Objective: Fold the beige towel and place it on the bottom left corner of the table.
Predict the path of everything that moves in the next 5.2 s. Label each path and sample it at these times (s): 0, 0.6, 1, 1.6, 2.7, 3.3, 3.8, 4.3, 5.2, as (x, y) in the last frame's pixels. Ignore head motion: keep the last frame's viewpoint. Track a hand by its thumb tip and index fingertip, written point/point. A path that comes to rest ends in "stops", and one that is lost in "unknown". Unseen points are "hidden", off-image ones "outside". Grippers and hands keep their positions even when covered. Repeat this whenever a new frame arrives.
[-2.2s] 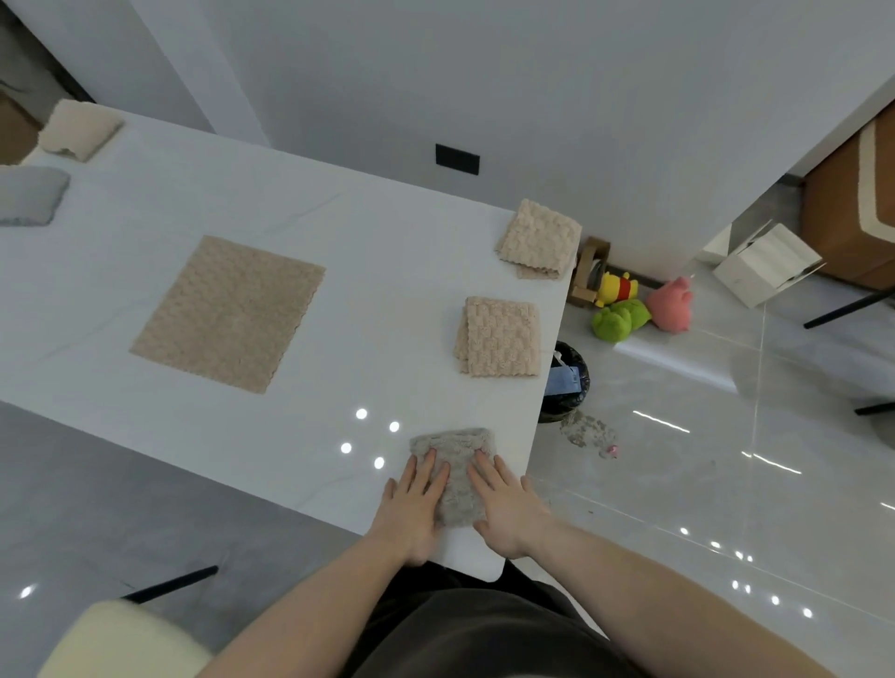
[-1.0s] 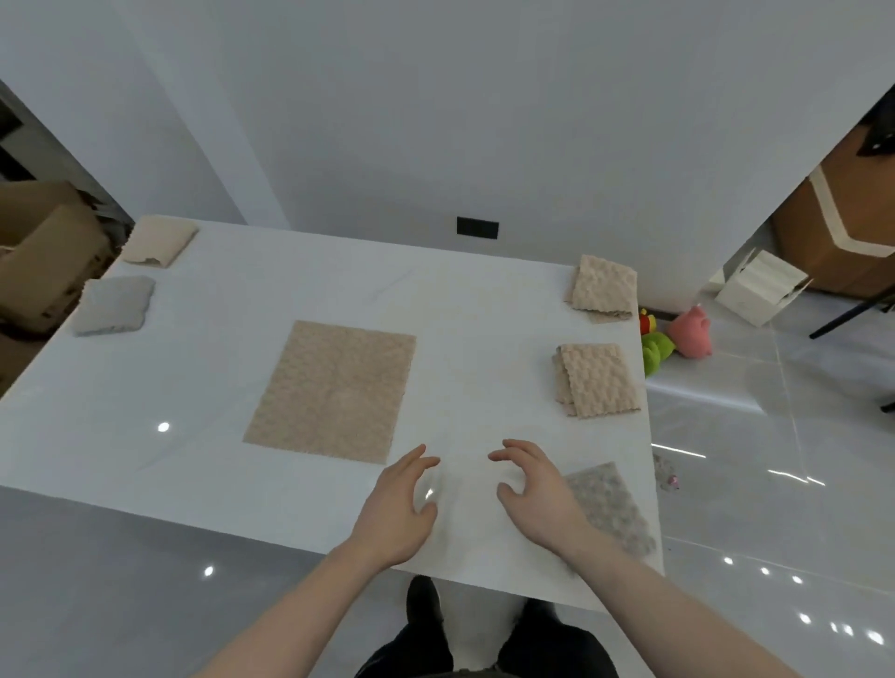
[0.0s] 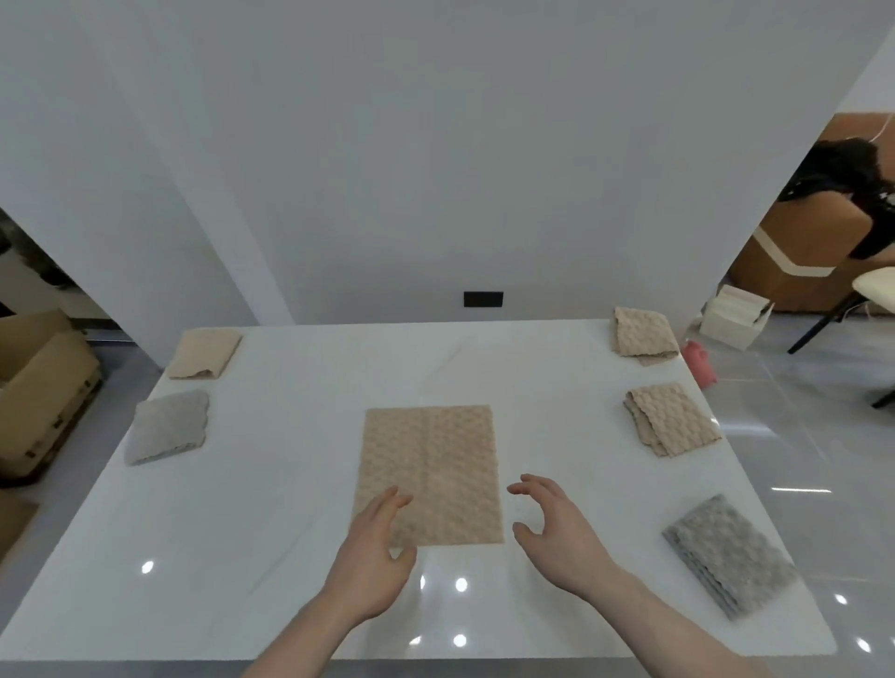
beige textured towel: (428, 472) (428, 472) (428, 472) (425, 484) (417, 507) (392, 541) (418, 521) (423, 492) (408, 541)
left hand: (409, 543)/(410, 493) (396, 555)/(396, 501) (401, 539)/(395, 492) (379, 537)/(383, 503) (339, 553)/(348, 558) (259, 525)/(260, 533) (338, 485)/(329, 507) (337, 463)/(351, 461) (322, 568)/(328, 564)
right hand: (521, 524)/(508, 488) (456, 515)/(465, 477) (454, 524)/(462, 482) (456, 558)/(467, 514) (488, 555)/(475, 560) (468, 531)/(467, 530) (476, 483)/(478, 504) (480, 454)/(473, 457) (473, 592)/(464, 595)

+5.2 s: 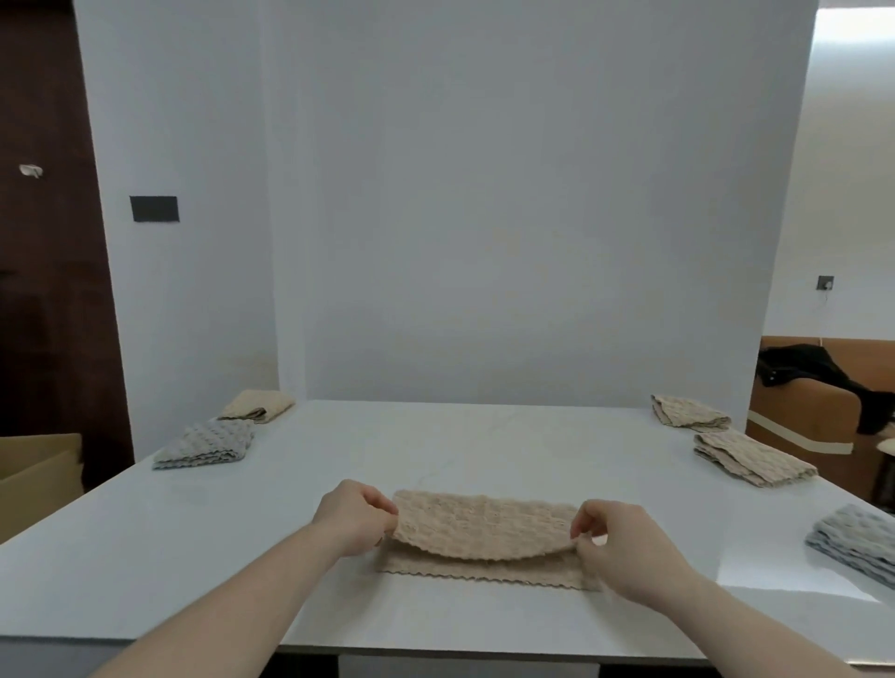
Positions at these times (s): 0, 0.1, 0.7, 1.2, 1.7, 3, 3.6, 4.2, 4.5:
beige textured towel: (485, 535) (484, 537) (502, 539) (492, 523) (486, 518) (472, 524) (465, 516) (426, 524) (439, 517)
left hand: (388, 526)/(396, 521) (390, 534)/(397, 530) (492, 531)/(488, 499) (516, 532)/(493, 491) (511, 525)/(484, 488) (405, 517)/(385, 495) (403, 517)/(387, 498) (403, 510)/(390, 500) (394, 500)/(399, 487)
right hand: (589, 547)/(579, 550) (592, 557)/(581, 560) (561, 525)/(554, 498) (530, 520)/(541, 487) (533, 516)/(536, 489) (568, 521)/(572, 518) (542, 465)/(561, 442) (418, 491)/(421, 464) (474, 500)/(468, 479)

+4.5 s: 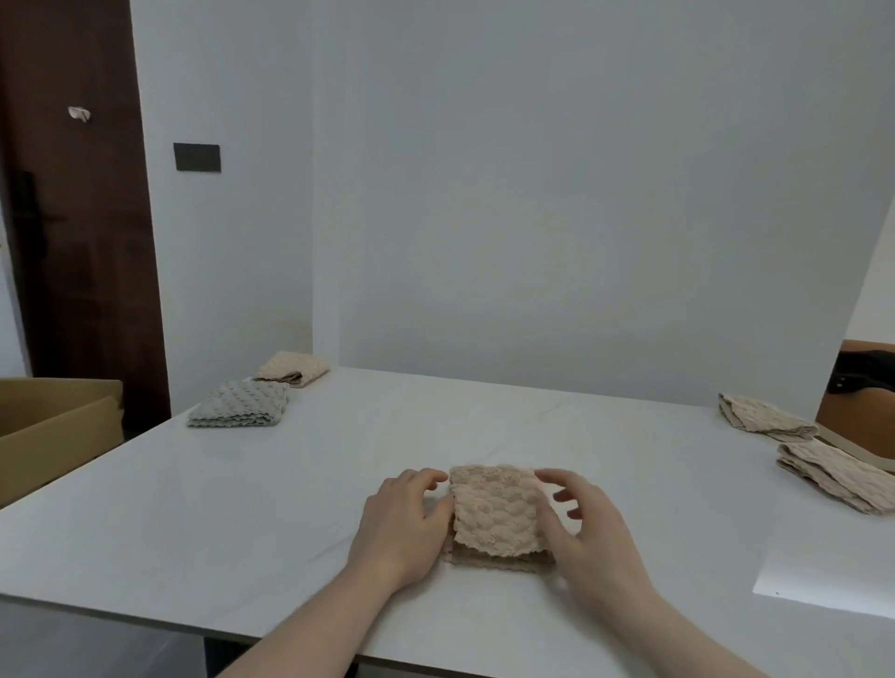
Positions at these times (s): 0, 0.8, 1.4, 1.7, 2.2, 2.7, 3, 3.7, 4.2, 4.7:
beige textured towel: (498, 516) (488, 517) (495, 515) (500, 519) (504, 516) (503, 499) (506, 491) (524, 427) (369, 413) (217, 420)
left hand: (446, 490)/(450, 475) (454, 507)/(467, 492) (476, 523)/(472, 485) (468, 523)/(470, 483) (476, 522)/(464, 476) (479, 520)/(465, 479) (487, 508)/(471, 466) (498, 418)/(463, 392) (316, 410)/(310, 394) (158, 413)/(178, 395)
right hand: (542, 502)/(535, 476) (501, 492)/(499, 459) (500, 520)/(527, 483) (530, 540)/(539, 497) (540, 532)/(553, 483) (535, 526)/(548, 479) (548, 511)/(548, 484) (555, 430)/(546, 437) (404, 405)/(403, 413) (248, 418)/(260, 428)

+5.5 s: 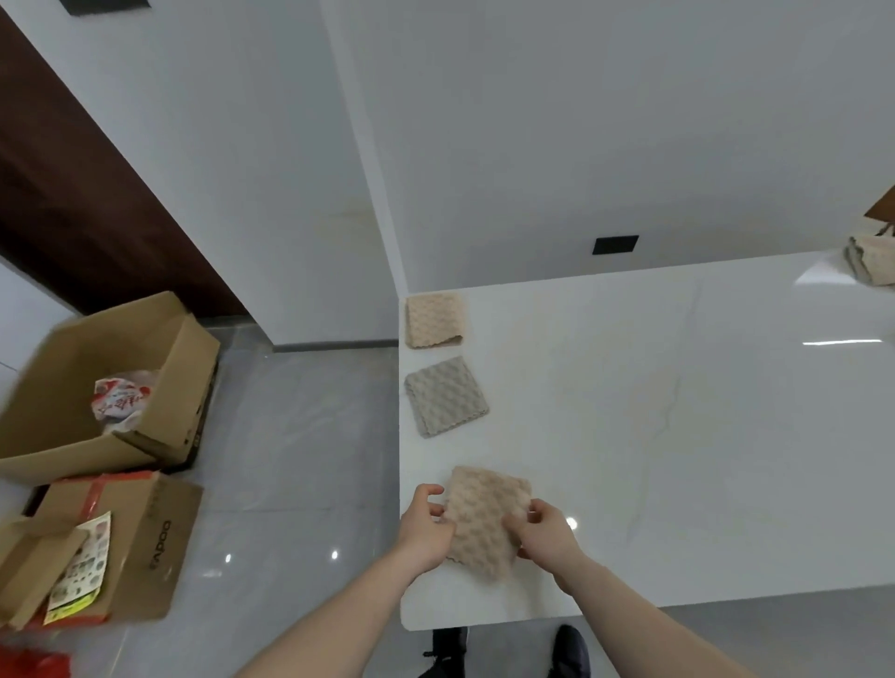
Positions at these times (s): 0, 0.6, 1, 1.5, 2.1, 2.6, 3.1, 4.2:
beige textured towel: (485, 519) (459, 519) (443, 530) (436, 530) (437, 527) (434, 525) (421, 524) (427, 532)
left hand: (448, 521)/(443, 491) (433, 529)/(430, 492) (434, 594)/(449, 551) (430, 500)/(429, 474) (431, 501)/(408, 500) (427, 501)/(426, 502) (415, 513)/(399, 520) (419, 525)/(413, 541)
right hand: (510, 521)/(510, 518) (497, 541)/(521, 508) (482, 581)/(477, 538) (479, 563)/(495, 520) (497, 562)/(509, 543) (490, 497)/(485, 486) (478, 503)/(495, 492) (477, 535)/(483, 513)

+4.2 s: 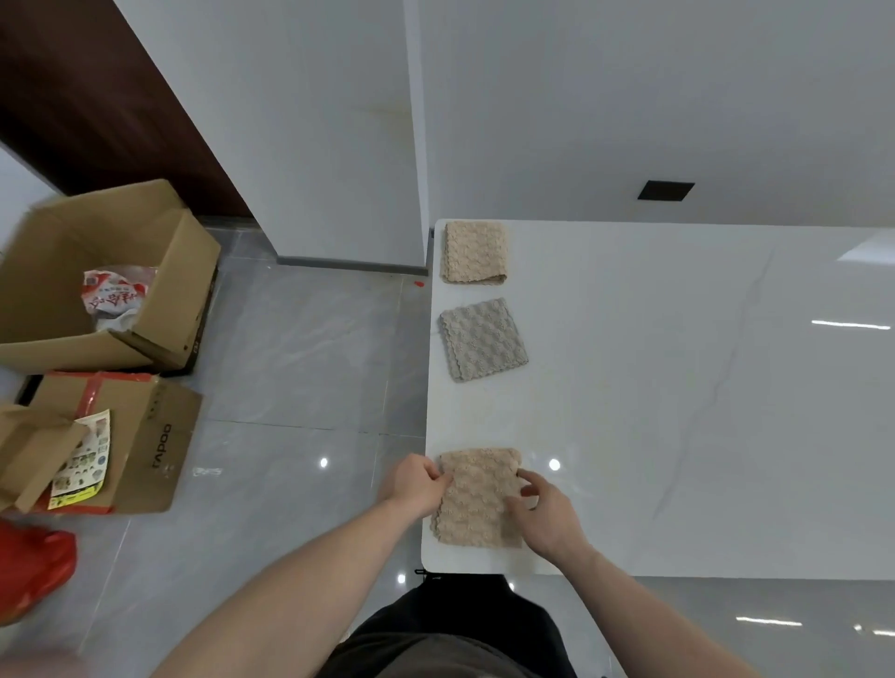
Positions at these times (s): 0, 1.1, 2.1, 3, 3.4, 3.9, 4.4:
beige textured towel: (478, 496) (471, 423) (471, 423) (471, 423) hidden hidden hidden
left hand: (449, 474)/(441, 489) (462, 345)/(452, 346) (453, 333)/(438, 327) (433, 285)/(430, 281) (451, 238)/(442, 240) (452, 235)/(443, 243) (461, 263)/(461, 226)
right hand: (512, 493)/(517, 470) (511, 367)/(519, 366) (509, 354)/(520, 342) (507, 317)/(518, 301) (498, 257)/(514, 256) (497, 259)/(500, 259) (479, 274)/(499, 246)

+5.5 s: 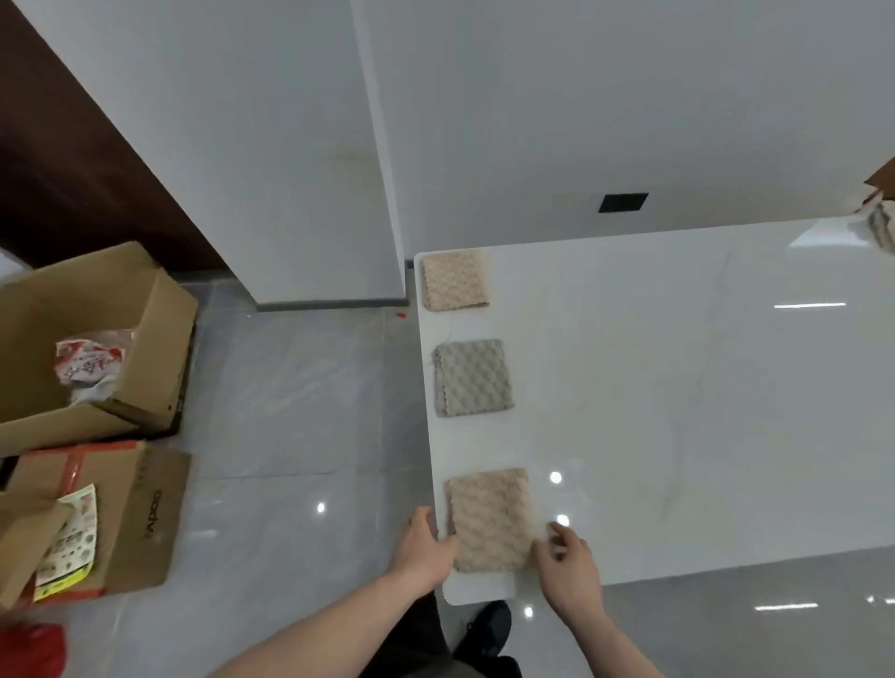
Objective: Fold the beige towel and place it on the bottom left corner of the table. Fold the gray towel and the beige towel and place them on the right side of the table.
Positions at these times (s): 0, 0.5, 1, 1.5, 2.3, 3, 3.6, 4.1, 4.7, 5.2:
left hand: (461, 532)/(433, 507) (475, 552)/(473, 509) (686, 569)/(670, 523) outside/(892, 517) outside outside outside outside outside outside
right hand: (537, 542)/(550, 525) (541, 576)/(559, 545) (793, 599)/(790, 560) outside outside outside outside outside outside outside

